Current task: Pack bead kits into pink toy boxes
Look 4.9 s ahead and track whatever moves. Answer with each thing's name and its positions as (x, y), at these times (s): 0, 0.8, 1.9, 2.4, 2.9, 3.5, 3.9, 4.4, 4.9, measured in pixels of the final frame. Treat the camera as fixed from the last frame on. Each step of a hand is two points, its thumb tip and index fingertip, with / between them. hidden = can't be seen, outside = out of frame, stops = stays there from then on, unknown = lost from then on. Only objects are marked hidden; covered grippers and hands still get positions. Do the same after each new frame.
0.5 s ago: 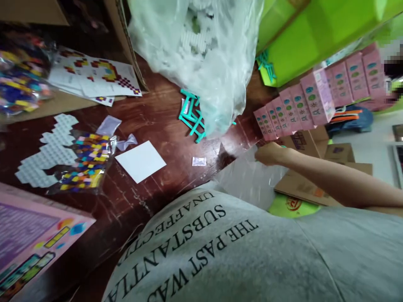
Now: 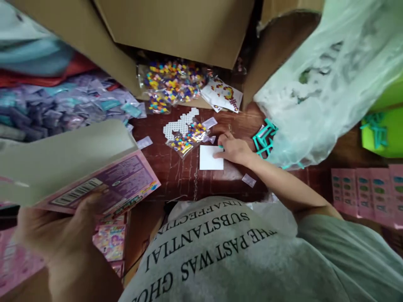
pink toy box: hidden (134, 157) hidden (134, 164) (189, 174) (200, 151) (192, 151) (151, 135) (189, 147)
white plastic pegboard: (179, 126) (179, 126) hidden outside (170, 136) (186, 141) (184, 146) hidden hidden
bag of colorful beads: (189, 138) (189, 138) hidden (260, 23) (199, 130) (217, 144) (207, 146) (171, 124) hidden
teal T-shaped tool: (222, 148) (238, 136) hidden hidden (242, 92) (243, 138) (180, 135) (151, 142) (203, 148)
right hand: (214, 155)/(216, 145) (211, 143)/(214, 136) unknown

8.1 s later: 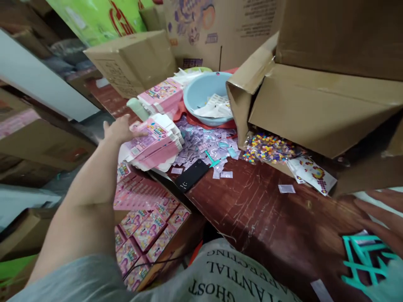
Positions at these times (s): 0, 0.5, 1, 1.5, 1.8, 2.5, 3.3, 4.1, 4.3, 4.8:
pink toy box: (150, 134) (140, 134) (256, 184) (285, 213) (288, 225) (311, 242) (274, 217) stops
bag of colorful beads: hidden hidden hidden hidden hidden hidden (265, 147) (258, 148) (259, 152) (264, 170)
white pattern card: hidden hidden hidden (311, 171) (311, 171) (311, 171) (311, 171) (312, 172) (311, 172) (319, 178)
left hand: (153, 133)/(132, 121) (143, 122)/(133, 113) (241, 181)/(250, 169) (262, 214)/(257, 182) (264, 197)/(263, 198) (290, 214)/(284, 203) (260, 181)/(256, 175) (257, 155)/(254, 143) unknown

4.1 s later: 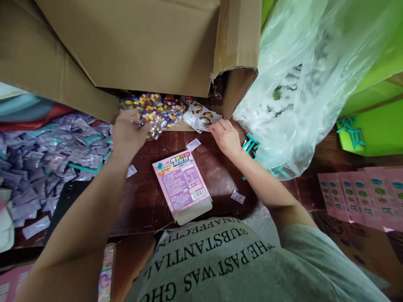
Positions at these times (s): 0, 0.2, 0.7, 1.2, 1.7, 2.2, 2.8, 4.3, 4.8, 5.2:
pink toy box: (183, 186) (183, 186) (183, 186) (183, 186) (184, 190) (167, 170) (202, 201) hidden hidden hidden
bag of colorful beads: (146, 117) (148, 123) (154, 145) (206, 146) (270, 106) (278, 101) (215, 182) hidden hidden hidden
white pattern card: (204, 117) (204, 118) (208, 121) (208, 167) (286, 107) (298, 112) (245, 179) hidden hidden hidden
small purple sachet: (238, 197) (238, 197) (238, 197) (238, 197) (238, 197) (238, 197) (238, 197) (238, 197) (243, 189) hidden
right hand: (211, 128)/(210, 131) (212, 129)/(206, 125) (211, 136)/(214, 137) (205, 159)/(208, 138) (280, 102)/(285, 101) (298, 102)/(303, 99) (232, 167)/(235, 159) (245, 148)/(234, 144) (232, 206)/(237, 188) (234, 196)/(236, 192)

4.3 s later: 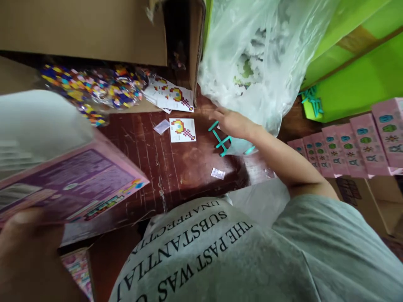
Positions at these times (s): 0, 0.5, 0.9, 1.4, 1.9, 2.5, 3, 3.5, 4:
pink toy box: hidden hidden hidden (164, 174) (170, 164) (188, 164) (188, 163) (185, 155) (172, 161)
teal T-shaped tool: hidden (212, 172) (214, 164) (134, 175) (153, 154) (170, 175) (172, 201) (178, 166) (189, 146)
small purple sachet: (218, 174) (222, 166) hidden hidden hidden hidden hidden hidden hidden
right hand: (219, 124)/(208, 122) (213, 184)/(217, 167) (215, 175)/(217, 171) (149, 189)/(140, 155) (162, 154)/(157, 143) (186, 175)/(188, 154) (169, 218)/(155, 203) (214, 154)/(211, 154) (198, 161)/(197, 119)

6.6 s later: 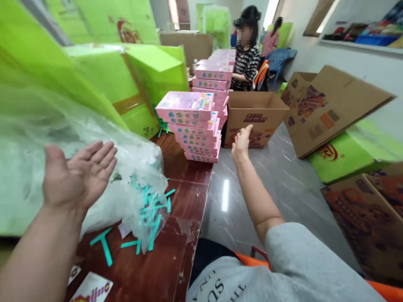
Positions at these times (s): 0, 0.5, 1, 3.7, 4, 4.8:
pink toy box: (186, 106) (180, 108) (174, 106) hidden hidden hidden
stack of pink boxes: (196, 133) (192, 130) (185, 128) hidden (177, 156) (177, 156)
left hand: (41, 136)/(104, 140) (168, 105)/(179, 106) (178, 143)/(189, 149) unknown

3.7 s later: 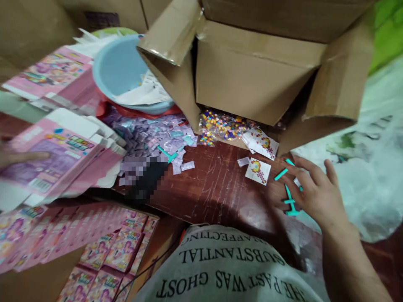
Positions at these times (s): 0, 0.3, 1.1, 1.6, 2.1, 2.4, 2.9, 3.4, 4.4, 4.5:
printed pattern card: (258, 171) (258, 171) (258, 171) (258, 171) (258, 171) (258, 171) (258, 171) (253, 166) (263, 163) (263, 166)
pink toy box: hidden hidden hidden (220, 184) (237, 179) (243, 199) (247, 210) (230, 197) (214, 189) (214, 189)
flat pink box blanks: hidden hidden hidden (224, 198) (250, 171) stops
bag of colorful beads: hidden hidden hidden hidden hidden (222, 126) (222, 126) (222, 126) (207, 125) (208, 131)
right hand: (284, 176)/(280, 167) (293, 179)/(292, 167) (258, 178)/(253, 166) (215, 167)/(213, 162) (264, 181)/(272, 152) (270, 197)/(261, 190) (269, 190)/(267, 187) (255, 172)/(252, 156) (267, 159)/(264, 151) (269, 160)/(269, 159)

